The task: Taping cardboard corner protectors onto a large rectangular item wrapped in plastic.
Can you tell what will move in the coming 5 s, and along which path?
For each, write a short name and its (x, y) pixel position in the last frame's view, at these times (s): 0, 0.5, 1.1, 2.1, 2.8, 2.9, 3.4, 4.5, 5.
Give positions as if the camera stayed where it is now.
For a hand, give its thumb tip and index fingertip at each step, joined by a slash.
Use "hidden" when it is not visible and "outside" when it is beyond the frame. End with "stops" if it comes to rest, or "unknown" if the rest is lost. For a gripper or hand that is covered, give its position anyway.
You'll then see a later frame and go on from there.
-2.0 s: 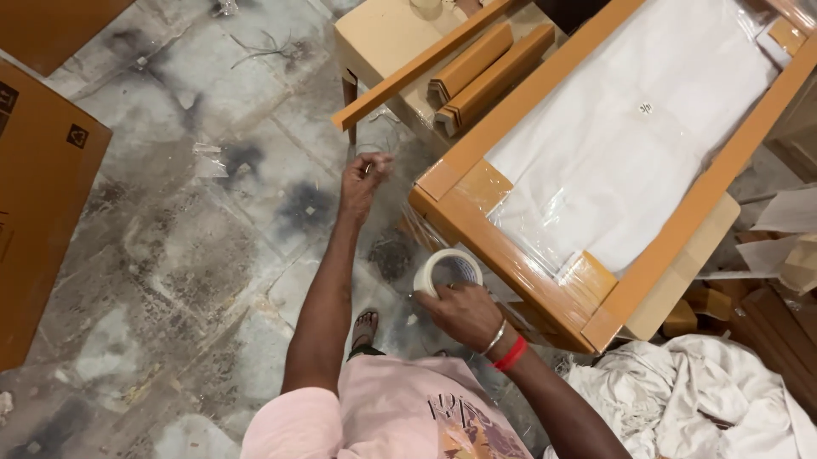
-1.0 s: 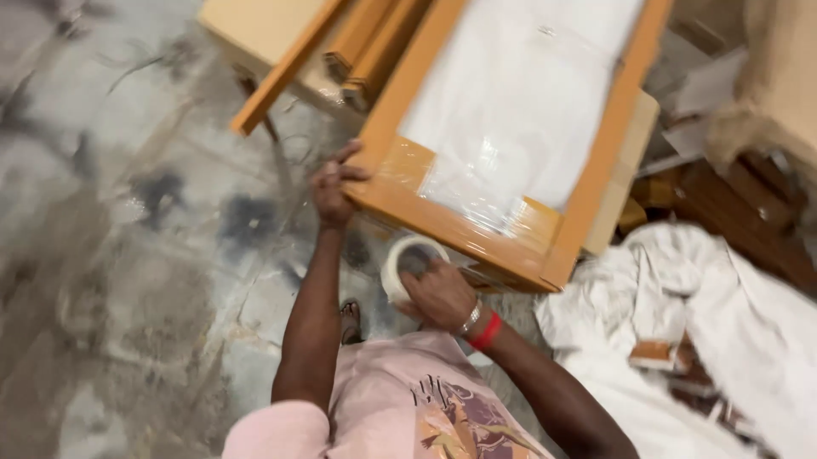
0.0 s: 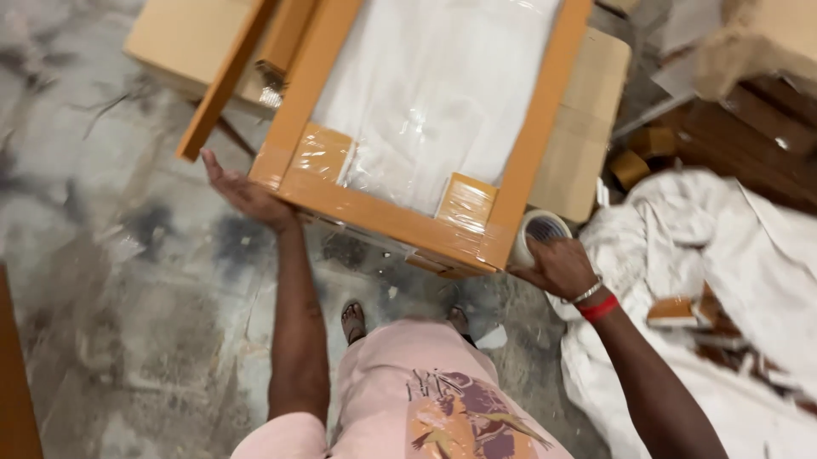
roll of clear packing tape: (541, 237) (534, 230) (561, 237) (573, 346) (579, 308) (580, 308) (633, 298) (510, 261) hidden
left hand: (235, 173)/(222, 155) (521, 284)/(464, 251) (540, 258)/(537, 242) (474, 291)/(489, 243) (605, 312)/(583, 290) (601, 305)/(581, 289) (614, 285)/(606, 279) (539, 267)/(527, 266) unknown
right hand: (508, 274)/(530, 252) (499, 265)/(520, 245) (538, 251)/(529, 220) (560, 339)/(552, 332) (576, 314)/(582, 274) (577, 315)/(585, 272) (610, 324)/(669, 284) (733, 360)/(729, 365) (801, 314)/(811, 328)

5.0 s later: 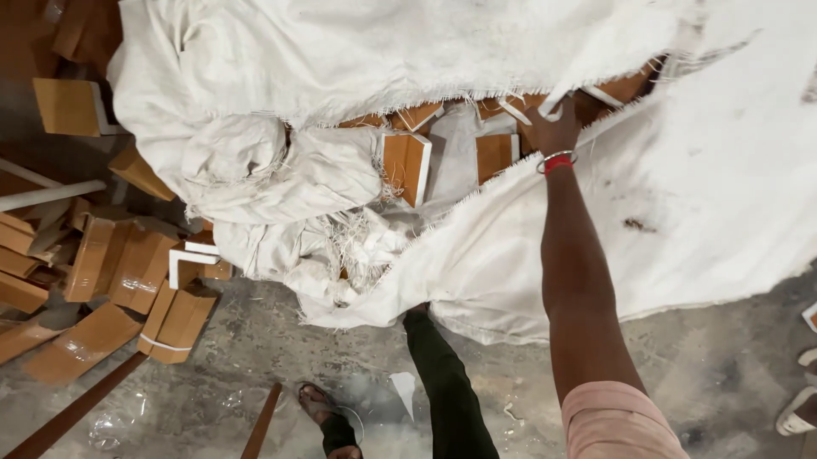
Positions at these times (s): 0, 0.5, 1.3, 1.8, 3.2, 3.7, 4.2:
foam-lined cardboard corner protector: (549, 107) (479, 204) (398, 410) outside hidden hidden outside
foam-lined cardboard corner protector: hidden (449, 213) outside outside outside stops
right hand: (528, 106)/(556, 90) (471, 249)/(464, 240) outside/(409, 447) outside outside outside outside

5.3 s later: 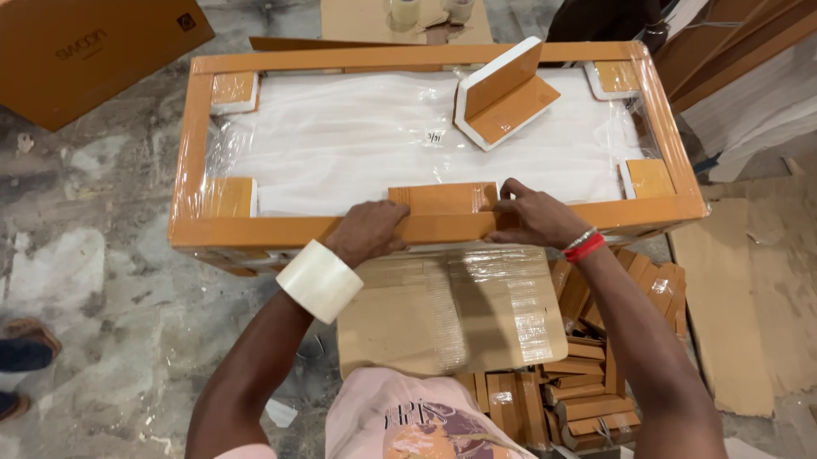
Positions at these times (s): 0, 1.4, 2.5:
roll of clear packing tape: (319, 280) (297, 198) (330, 124)
foam-lined cardboard corner protector: (443, 200) (406, 199) (406, 199)
foam-lined cardboard corner protector: (506, 96) (452, 184) (455, 120)
left hand: (403, 256)/(403, 215) (391, 146)/(407, 140) (375, 79)/(377, 69)
right hand: (488, 239)/(490, 206) (480, 151)/(468, 147) (479, 109)/(492, 99)

